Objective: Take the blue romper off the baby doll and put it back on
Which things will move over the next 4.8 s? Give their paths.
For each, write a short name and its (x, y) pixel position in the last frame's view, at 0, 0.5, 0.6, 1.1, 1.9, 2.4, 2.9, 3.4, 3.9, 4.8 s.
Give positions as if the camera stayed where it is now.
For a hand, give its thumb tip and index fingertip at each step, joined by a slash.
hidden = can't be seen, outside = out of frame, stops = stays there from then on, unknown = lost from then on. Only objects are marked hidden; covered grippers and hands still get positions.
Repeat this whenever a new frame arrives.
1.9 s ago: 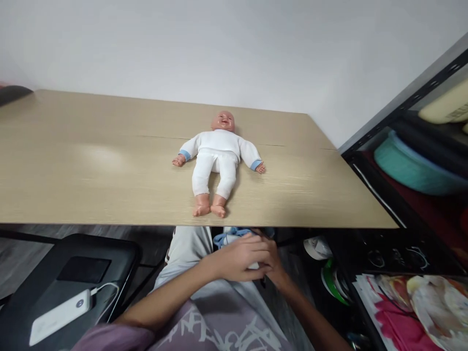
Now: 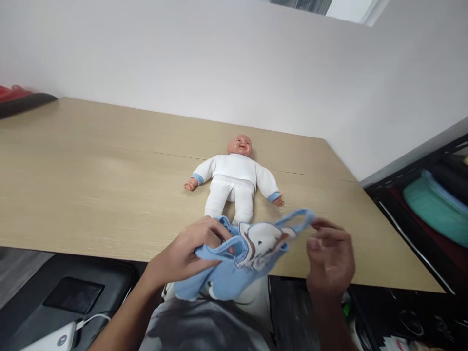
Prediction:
blue romper with cartoon bib: (234, 261) (239, 307) (223, 312) (212, 282) (224, 273) (224, 292) (225, 290) (222, 278) (222, 266) (230, 238)
left hand: (226, 256)/(218, 257) (223, 305)/(203, 291) (214, 299)/(202, 282) (213, 280)/(221, 277) (217, 249)/(226, 242) (209, 280)/(221, 258) (215, 300)/(219, 277) (196, 266)/(201, 249) (201, 249)/(203, 221) (215, 222)/(215, 222)
right hand: (307, 241)/(306, 243) (254, 334)/(230, 271) (254, 340)/(239, 305) (229, 292)/(226, 257) (229, 273)/(220, 251) (220, 280)/(211, 261) (223, 279)/(216, 258) (221, 268)/(219, 245) (222, 256)/(220, 226) (223, 235)/(223, 221)

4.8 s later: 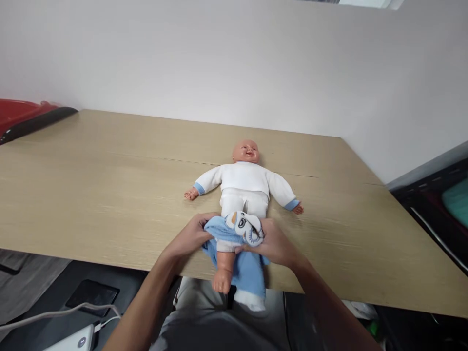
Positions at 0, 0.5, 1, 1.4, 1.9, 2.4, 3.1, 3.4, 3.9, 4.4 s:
blue romper with cartoon bib: (240, 250) (239, 256) (236, 262) (235, 283) (250, 272) (240, 272) (251, 278) (250, 279) (250, 239) (253, 219)
left hand: (224, 233)/(224, 232) (210, 244)/(219, 226) (243, 242)/(255, 228) (233, 262)/(244, 252) (239, 277)/(245, 256) (241, 258)/(245, 245) (244, 261)/(248, 249) (245, 260)/(257, 250) (252, 226)/(256, 217) (260, 226)/(262, 199)
right hand: (233, 249)/(232, 231) (243, 233)/(240, 226) unknown

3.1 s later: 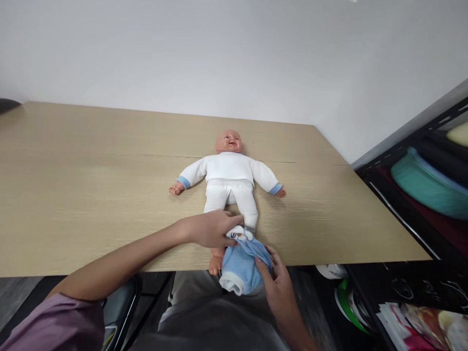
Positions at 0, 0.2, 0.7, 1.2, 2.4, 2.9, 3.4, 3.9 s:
baby doll in white clothes: (230, 182) (230, 182) (230, 183) (228, 178) (225, 178) (227, 175) (227, 175) (226, 170)
blue romper with cartoon bib: (244, 260) (243, 262) (240, 225) (241, 206) (235, 200) (236, 198) (234, 196) (230, 182)
left hand: (236, 246)/(239, 234) (237, 245)/(247, 234) (241, 212)/(244, 203) (248, 210)/(248, 186) (233, 187)/(227, 182) (236, 182)/(226, 170) (216, 177)/(212, 179) (211, 159)/(206, 161)
right hand: (257, 255)/(255, 249) (255, 255)/(251, 249) (257, 220)/(259, 215) (251, 185)/(247, 186) (250, 183)/(245, 181) (255, 177)/(250, 179) (250, 174)/(252, 177) (244, 159)/(246, 162)

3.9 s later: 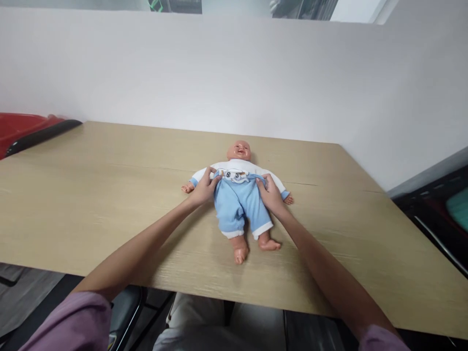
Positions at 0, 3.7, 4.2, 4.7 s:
baby doll in white clothes: (238, 187) hidden (242, 201) (236, 206)
blue romper with cartoon bib: (241, 202) hidden (242, 215) (235, 224)

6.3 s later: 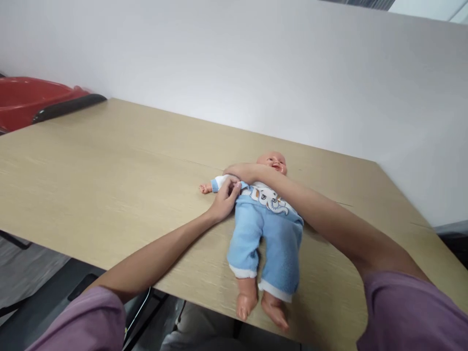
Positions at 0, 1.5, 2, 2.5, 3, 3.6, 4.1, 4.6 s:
baby doll in white clothes: (268, 210) (256, 205) (260, 208) (260, 206) (260, 204) (260, 204) (264, 203) (260, 206)
blue romper with cartoon bib: (266, 230) (251, 225) (254, 227) (254, 225) (254, 223) (252, 223) (256, 221) (254, 226)
left hand: (242, 184)/(240, 188) (239, 174)/(231, 175) (241, 176)/(228, 190) (248, 191)/(235, 186) (234, 192)/(229, 186) (228, 190)/(224, 188) (224, 187)/(215, 194) (222, 190)/(212, 192)
right hand: (234, 184)/(227, 182) (234, 180)/(232, 182) (230, 184)/(229, 180) (229, 175)/(231, 178) (232, 176)/(234, 175) (254, 167)/(254, 166) (272, 169)/(271, 170) (273, 194)/(272, 183)

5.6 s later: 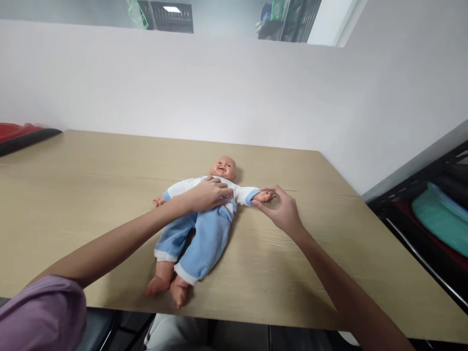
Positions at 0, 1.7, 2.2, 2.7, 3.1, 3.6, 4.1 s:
baby doll in white clothes: (209, 209) (211, 210) (216, 209) (215, 210) (218, 209) (217, 208) (222, 207)
blue romper with cartoon bib: (203, 228) (206, 229) (212, 230) (209, 231) (213, 228) (213, 228) (220, 226)
left hand: (230, 203)/(230, 202) (238, 195)/(236, 194) (236, 185)/(234, 182) (237, 184)/(233, 181) (231, 182)/(230, 177) (198, 201)/(199, 198) (205, 191)/(202, 198)
right hand: (255, 201)/(262, 194) (252, 199)/(254, 202) (247, 187)/(250, 191) (238, 187)/(238, 188) (259, 205)/(248, 191) (241, 212)/(242, 211) (245, 205)/(250, 200)

